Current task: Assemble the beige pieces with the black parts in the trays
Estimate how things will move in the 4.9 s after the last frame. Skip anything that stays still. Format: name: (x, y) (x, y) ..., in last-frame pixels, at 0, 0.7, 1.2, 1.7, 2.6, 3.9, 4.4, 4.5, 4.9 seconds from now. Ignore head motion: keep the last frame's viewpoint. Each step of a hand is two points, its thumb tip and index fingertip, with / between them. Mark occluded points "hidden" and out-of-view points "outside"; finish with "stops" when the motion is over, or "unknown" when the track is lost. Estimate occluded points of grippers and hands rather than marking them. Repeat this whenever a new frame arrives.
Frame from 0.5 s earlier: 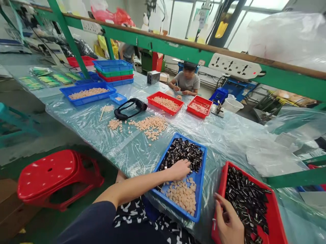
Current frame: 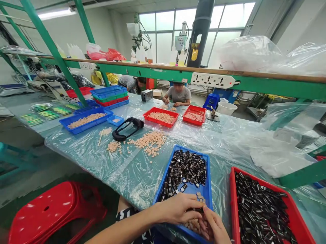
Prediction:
small glossy black part: (199, 211) (192, 210) (200, 211) (220, 235) hidden hidden hidden hidden hidden
small glossy black part: hidden hidden hidden hidden (195, 190) (194, 203) (248, 215) (251, 218) hidden
left hand: (201, 219)/(208, 213) (188, 213)/(200, 209) (193, 214)/(202, 212) (198, 228)/(212, 228) (199, 194)/(201, 193) unknown
right hand: (204, 209)/(200, 219) (200, 208)/(199, 222) (204, 209)/(206, 223) (225, 231)/outside (221, 216)/(219, 213) (198, 207)/(194, 198) (245, 215)/(242, 212) (249, 218)/(246, 215) (257, 231)/(253, 229)

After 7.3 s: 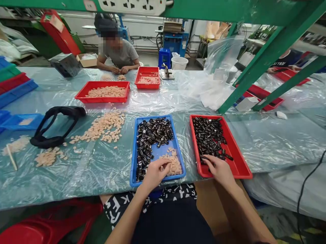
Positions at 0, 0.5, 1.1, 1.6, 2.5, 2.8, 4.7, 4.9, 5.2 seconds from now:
small glossy black part: hidden hidden (169, 158) (163, 169) (207, 158) hidden hidden hidden hidden
left hand: (168, 163)/(171, 162) (159, 145)/(159, 144) (166, 163)/(168, 159) (161, 171)/(167, 169) (165, 168)/(169, 167) (162, 150)/(166, 147) (155, 186)/(159, 180) unknown
right hand: (204, 160)/(201, 158) (205, 158)/(203, 154) (169, 161)/(164, 159) (167, 169)/(165, 169) (208, 161)/(206, 157) (205, 159)/(203, 153) unknown

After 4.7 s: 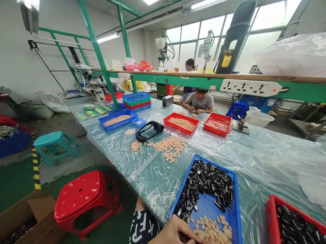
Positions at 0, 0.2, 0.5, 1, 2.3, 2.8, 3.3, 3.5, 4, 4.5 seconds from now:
small glossy black part: hidden hidden hidden hidden (226, 216) (222, 225) (221, 235) (224, 238) outside hidden

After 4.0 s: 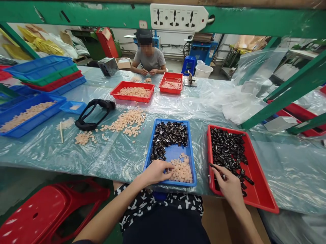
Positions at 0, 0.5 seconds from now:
left hand: (172, 170)/(175, 171) (171, 144)/(171, 143)

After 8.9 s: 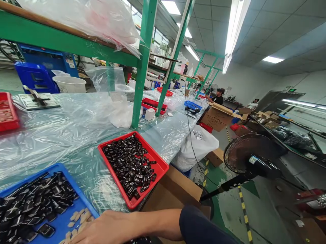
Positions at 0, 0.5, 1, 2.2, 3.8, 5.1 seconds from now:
small glossy black part: hidden hidden hidden (65, 241) (96, 206) hidden
right hand: outside outside outside (81, 237)/(80, 233) (99, 205)/(95, 206) outside

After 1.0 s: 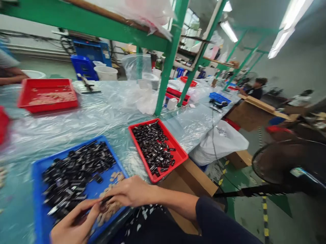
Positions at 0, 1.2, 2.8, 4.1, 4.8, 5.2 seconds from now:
small glossy black part: hidden (108, 189) (127, 171) hidden hidden hidden
small glossy black part: hidden hidden hidden (110, 190) (100, 202) (121, 182)
left hand: (101, 203)/(97, 204) (107, 192)/(111, 182) (102, 203)/(103, 198) (108, 196)/(114, 184) (97, 205)/(105, 197) (93, 199)/(102, 193)
right hand: (108, 202)/(101, 198) (117, 189)/(116, 186) (129, 171)/(126, 171) (108, 192)/(106, 190) (111, 195)/(102, 198) (127, 181)/(123, 180)

